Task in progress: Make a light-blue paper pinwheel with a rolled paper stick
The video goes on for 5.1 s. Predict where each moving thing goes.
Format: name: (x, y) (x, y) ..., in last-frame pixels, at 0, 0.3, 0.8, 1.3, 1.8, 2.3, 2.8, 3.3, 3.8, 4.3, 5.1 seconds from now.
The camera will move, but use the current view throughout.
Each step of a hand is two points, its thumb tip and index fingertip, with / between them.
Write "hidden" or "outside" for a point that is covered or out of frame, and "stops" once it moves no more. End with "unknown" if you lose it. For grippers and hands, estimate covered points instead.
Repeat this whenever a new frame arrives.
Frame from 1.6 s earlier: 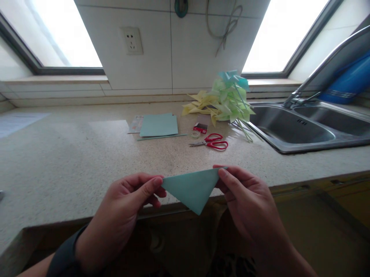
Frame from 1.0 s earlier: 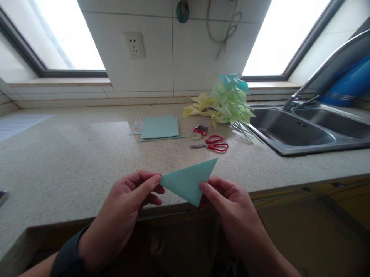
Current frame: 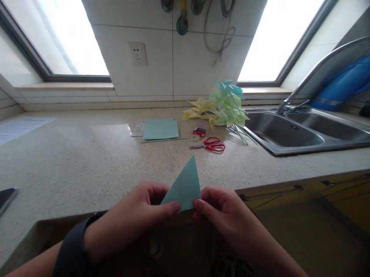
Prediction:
light-blue folded paper triangle: (186, 189) (190, 212) (193, 224) (193, 220) (193, 217) (183, 209) (202, 218) (203, 210) (199, 204) (192, 193) (184, 183)
left hand: (186, 208)/(184, 216) (190, 228)/(189, 241) (192, 248)/(185, 258) (193, 244)/(186, 256) (195, 240)/(192, 247) (196, 215)/(195, 213) (182, 201)/(177, 215) (174, 203)/(175, 210) (175, 195)/(173, 204) (171, 189)/(170, 196) (164, 176)/(162, 181)
right hand: (193, 202)/(195, 219) (194, 198)/(200, 217) (191, 189)/(201, 206) (194, 187)/(202, 206) (193, 183)/(201, 203) (191, 206)/(194, 213) (210, 200)/(210, 209) (215, 197)/(216, 199) (208, 186)/(208, 195) (201, 186)/(200, 200) (193, 204)/(190, 204)

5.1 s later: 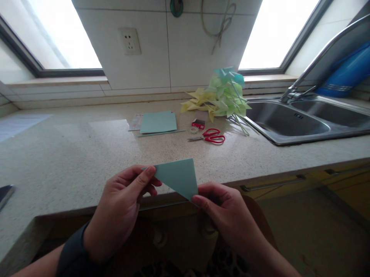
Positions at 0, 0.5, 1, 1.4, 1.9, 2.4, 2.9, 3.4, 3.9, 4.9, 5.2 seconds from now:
light-blue folded paper triangle: (180, 175) (182, 197) (171, 189) (165, 180) (162, 155) (159, 146) (162, 151) (168, 147) (166, 148) (165, 144) (165, 140)
red-handled scissors: (208, 137) (208, 137) (208, 137) (208, 137) (208, 136) (193, 126) (181, 136) (183, 133) (183, 132) (181, 131) (183, 133)
left hand: (159, 168)/(157, 174) (162, 172)/(161, 182) (172, 178)/(178, 182) (167, 166)/(170, 174) (168, 143)/(167, 150) (158, 136)/(154, 141) (162, 140)/(162, 146) (158, 140)/(162, 142) (157, 135)/(165, 143) (153, 134)/(161, 139) (152, 129)/(159, 135)
right hand: (191, 196)/(188, 196) (194, 185)/(193, 196) (184, 175)/(190, 192) (209, 142)/(208, 149) (215, 135)/(212, 135) (195, 138)/(193, 135) (166, 146)/(175, 148) (170, 140)/(180, 146) (171, 146)/(180, 146) (170, 141)/(173, 147) (170, 145)/(177, 149)

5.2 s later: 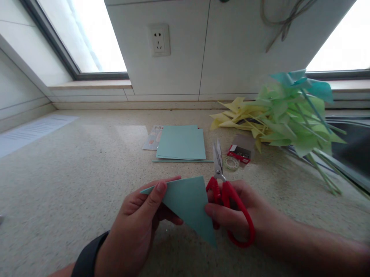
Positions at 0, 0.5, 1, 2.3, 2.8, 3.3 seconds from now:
light-blue folded paper triangle: (190, 201) (184, 192) (179, 184) (186, 206) (195, 213) (195, 214)
red-handled scissors: (223, 190) (218, 192) (218, 189) (224, 181) (227, 186) (229, 185)
left hand: (172, 181)/(180, 183) (170, 180)/(172, 187) (163, 172)/(165, 178) (172, 179)/(176, 193) (177, 189)/(181, 214) (175, 187)/(186, 205)
right hand: (199, 215)/(210, 220) (197, 212)/(209, 222) (196, 210)/(205, 223) (203, 206)/(211, 213) (197, 204)/(216, 217) (198, 202)/(218, 215)

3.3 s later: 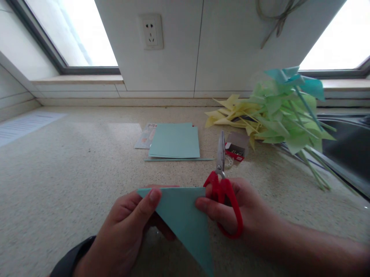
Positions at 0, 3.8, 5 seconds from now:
light-blue folded paper triangle: (186, 216) hidden (190, 209)
red-handled scissors: (222, 185) (216, 180) (219, 193)
right hand: (190, 204)/(210, 216) (201, 193)/(219, 207) (215, 205)/(229, 203)

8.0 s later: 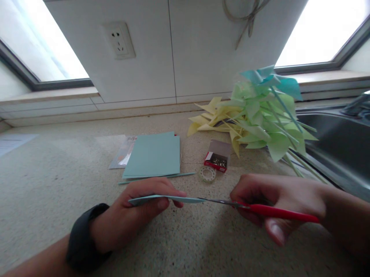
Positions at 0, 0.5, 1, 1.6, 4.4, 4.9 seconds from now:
red-handled scissors: (250, 207) (250, 207) (249, 205) (250, 208) (261, 238) (257, 235)
right hand: (280, 248)/(266, 224) (286, 259)/(263, 225) (288, 257)/(263, 223) (299, 265)/(263, 225) (316, 271)/(295, 264) (310, 265)/(293, 258)

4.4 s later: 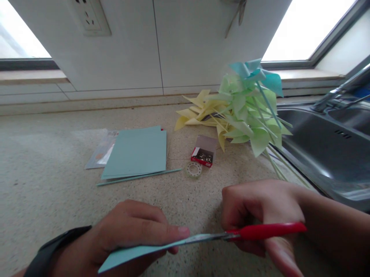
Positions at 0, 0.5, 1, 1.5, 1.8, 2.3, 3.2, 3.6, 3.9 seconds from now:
light-blue folded paper triangle: hidden hidden (144, 244) (152, 231) (158, 237) (161, 241) (159, 241) (167, 252) (165, 255)
red-handled scissors: (239, 234) (236, 229) (232, 228) (234, 224) (232, 232) (231, 233) (229, 231) (232, 245) (229, 245)
right hand: (287, 272)/(267, 251) (281, 262)/(265, 245) (251, 254)/(269, 247) (245, 258)/(270, 251) outside/(262, 248) (256, 272)/(266, 257) (241, 272)/(269, 255) outside/(260, 250) outside/(262, 258)

